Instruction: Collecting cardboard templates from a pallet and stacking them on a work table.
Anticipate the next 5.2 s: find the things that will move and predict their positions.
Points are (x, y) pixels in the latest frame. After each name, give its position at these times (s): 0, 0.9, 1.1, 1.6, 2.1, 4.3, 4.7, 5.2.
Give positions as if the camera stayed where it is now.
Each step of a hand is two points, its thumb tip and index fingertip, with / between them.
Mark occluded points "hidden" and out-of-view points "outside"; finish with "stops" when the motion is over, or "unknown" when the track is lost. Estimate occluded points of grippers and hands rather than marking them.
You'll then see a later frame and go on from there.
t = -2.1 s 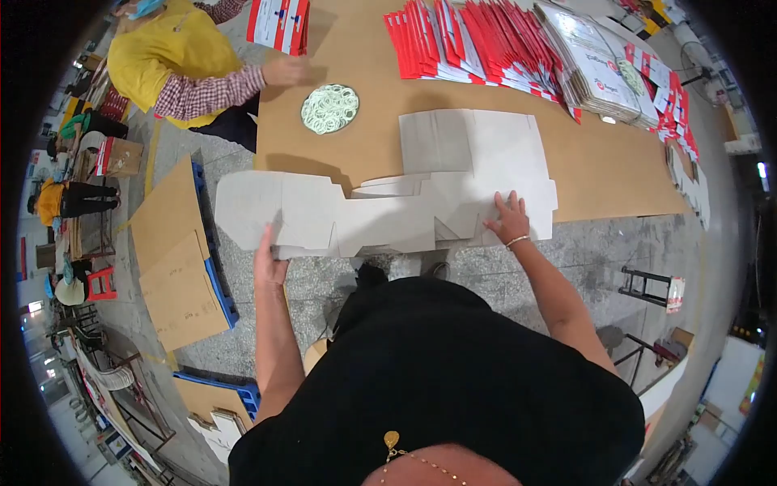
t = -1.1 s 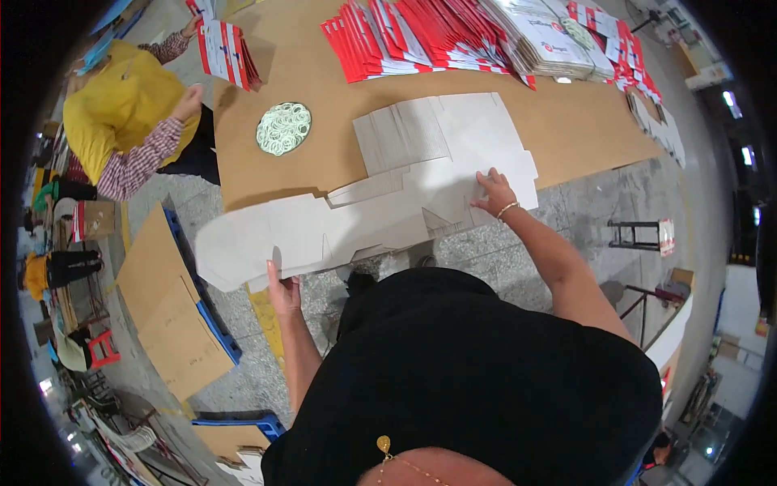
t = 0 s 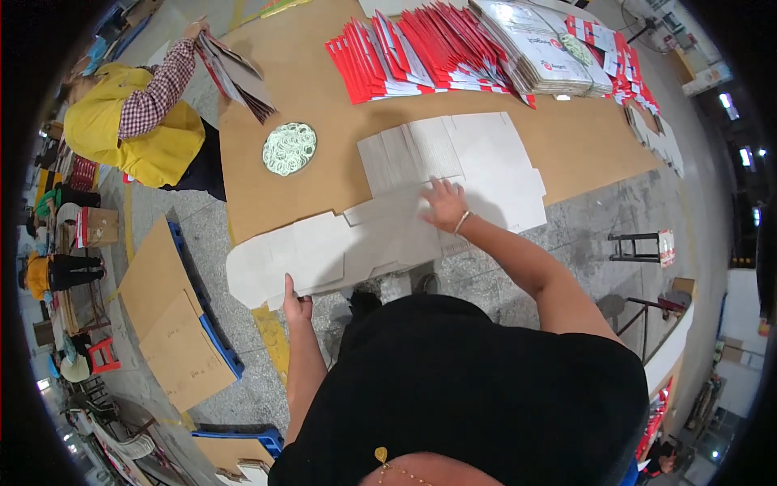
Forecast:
stack of grey cardboard templates: (401, 213) (389, 227) (374, 230) (341, 251) (338, 255) (365, 252) (367, 249) (385, 229)
left hand: (287, 276)/(290, 271) (292, 284)/(300, 278) (300, 301)/(302, 299) (278, 302)/(283, 296) (277, 303)/(283, 298) (310, 297)/(318, 293) (305, 300)/(309, 298) (266, 304)/(263, 300)
right hand: (426, 215)/(424, 187) (373, 187)/(380, 164) (331, 215)/(326, 195) (260, 238)/(255, 225) (275, 231)/(269, 223) (282, 237)/(283, 234) (289, 227)/(285, 220) (449, 218)/(438, 203)

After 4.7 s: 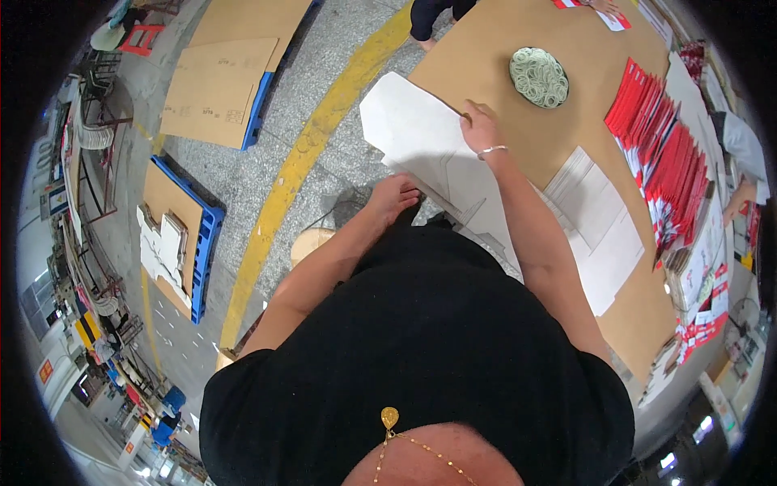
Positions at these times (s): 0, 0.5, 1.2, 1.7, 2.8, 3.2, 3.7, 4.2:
stack of grey cardboard templates: (498, 209) (521, 213) (532, 222) (544, 229) (530, 216) (525, 208) (525, 211) (544, 226)
left hand: (407, 176)/(409, 176) (370, 138)/(369, 130) (405, 159)/(413, 151) (452, 181)/(446, 158) (413, 147)/(414, 141) (411, 153)/(413, 153) (408, 159)/(400, 149) (449, 160)/(448, 138)
right hand: (468, 116)/(470, 107) (551, 257)/(558, 240) (534, 260)/(549, 239) (538, 257)/(554, 241) (553, 258)/(565, 239) (577, 180)/(595, 186) (519, 218)/(545, 197) (507, 250)/(534, 221)

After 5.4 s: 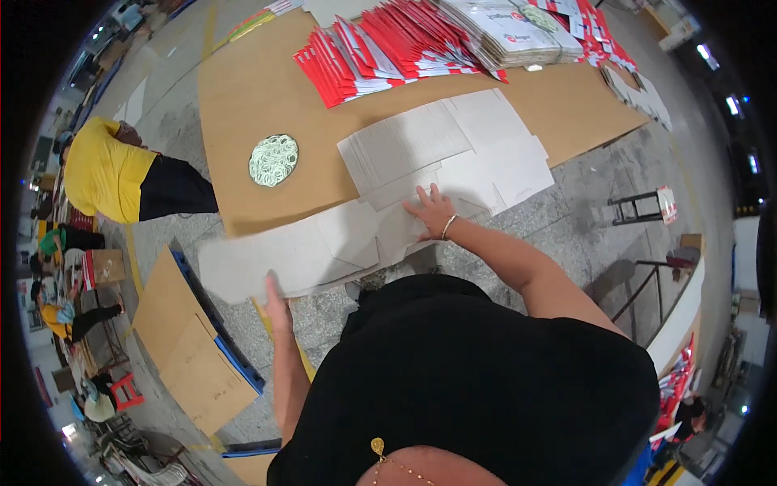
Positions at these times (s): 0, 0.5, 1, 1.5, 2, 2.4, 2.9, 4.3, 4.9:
stack of grey cardboard templates: (395, 204) (400, 202) (407, 190) (414, 188) (412, 189) (414, 186) (405, 203) (403, 201) (409, 201)
left hand: (280, 276)/(274, 270) (291, 273)/(278, 258) (275, 276)/(282, 275) (281, 264)/(278, 261) (278, 259)/(267, 254) (281, 260)/(268, 256) (267, 286)/(271, 279) (279, 273)/(255, 265) (297, 272)/(273, 249)
right hand: (422, 242)/(405, 204) (423, 242)/(407, 204) (409, 237)/(397, 199) (401, 234)/(388, 199) (403, 236)/(388, 199) (408, 237)/(393, 199) (429, 245)/(413, 207) (434, 240)/(418, 201) unknown

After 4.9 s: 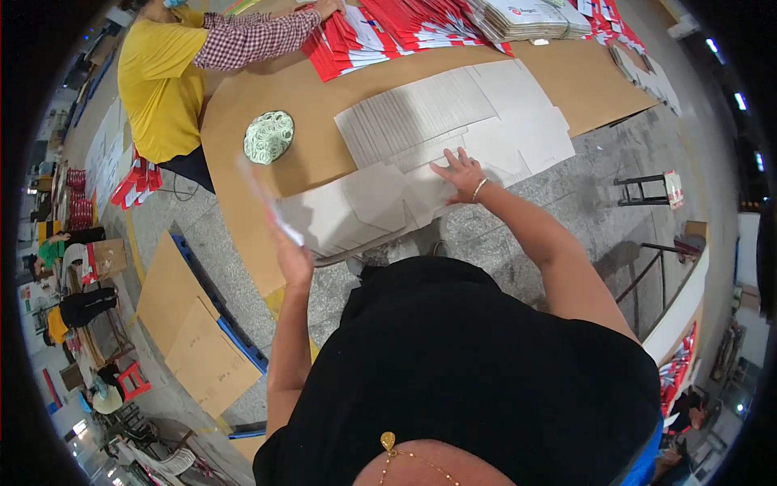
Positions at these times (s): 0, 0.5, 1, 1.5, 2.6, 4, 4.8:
stack of grey cardboard templates: (415, 168) (401, 169) (392, 169) (395, 167) (397, 173) (392, 171) (388, 176)
left hand: (302, 245)/(276, 224) (277, 261)/(260, 252) (276, 271)/(269, 267) (273, 271)/(281, 273) (271, 268)/(275, 264) (272, 265)/(254, 251) (263, 268)/(241, 253)

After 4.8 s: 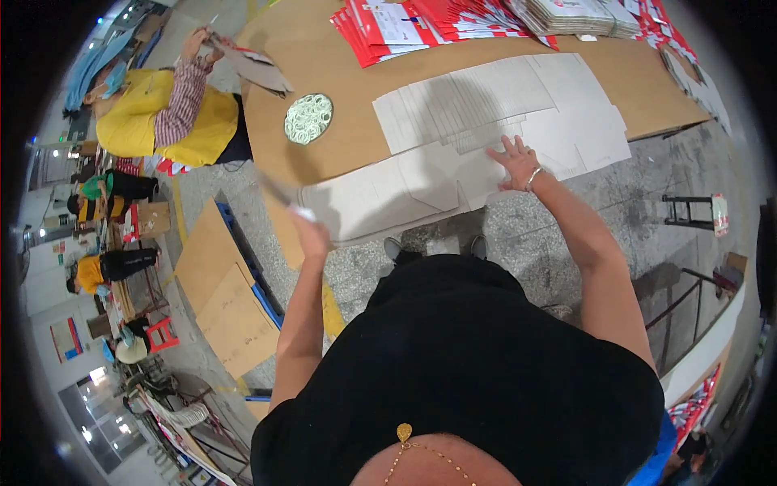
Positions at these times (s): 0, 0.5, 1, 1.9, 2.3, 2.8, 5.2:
stack of grey cardboard templates: (452, 156) (419, 177) (390, 193) (383, 199) (376, 198) (377, 203) (409, 196)
left hand: (312, 223)/(293, 205) (314, 268)/(321, 265) (301, 242)/(308, 238) (299, 244)/(306, 239) (302, 251)/(303, 252) (309, 254)/(315, 253) (331, 244)/(310, 231)
right hand: (506, 190)/(490, 150) (503, 178)/(481, 138) (309, 199)/(299, 181) (307, 201)/(315, 193) (307, 192)/(305, 182) (305, 200)/(297, 197) (347, 190)/(351, 179)

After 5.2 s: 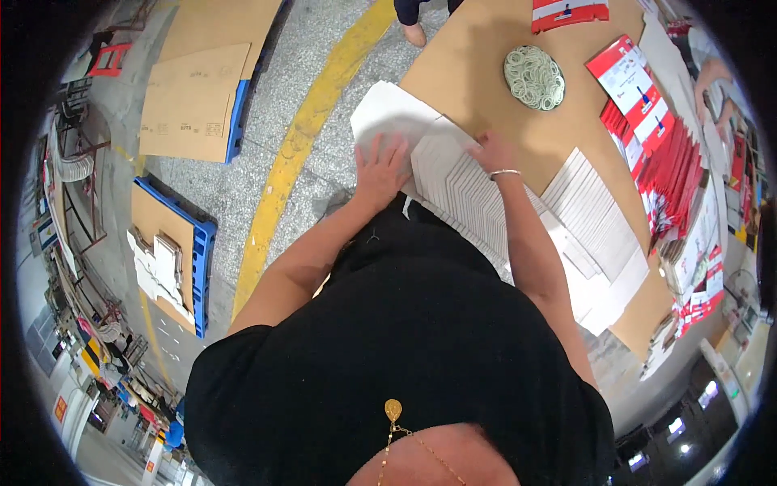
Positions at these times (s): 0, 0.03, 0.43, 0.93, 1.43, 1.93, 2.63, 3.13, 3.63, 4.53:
stack of grey cardboard templates: (504, 216) (504, 215) (503, 215) (505, 213) (510, 213) (513, 216) (515, 216) (517, 221) (519, 219) (527, 226)
left hand: (407, 174)/(404, 143) (406, 174)/(404, 143) (406, 173)/(409, 144) (409, 183)/(423, 155) (414, 183)/(428, 155) (414, 184)/(435, 159) (417, 185)/(437, 160) (416, 182)/(436, 160) (419, 182)/(442, 160) (456, 191)/(460, 188)
right hand: (468, 147)/(480, 141) (468, 148)/(481, 142) (466, 148)/(478, 145) (475, 157)/(490, 155) (477, 158)/(492, 156) (487, 165)/(500, 165) (485, 165)/(498, 162) (483, 164)/(498, 164) (482, 161)/(497, 160) (513, 175)/(515, 177)

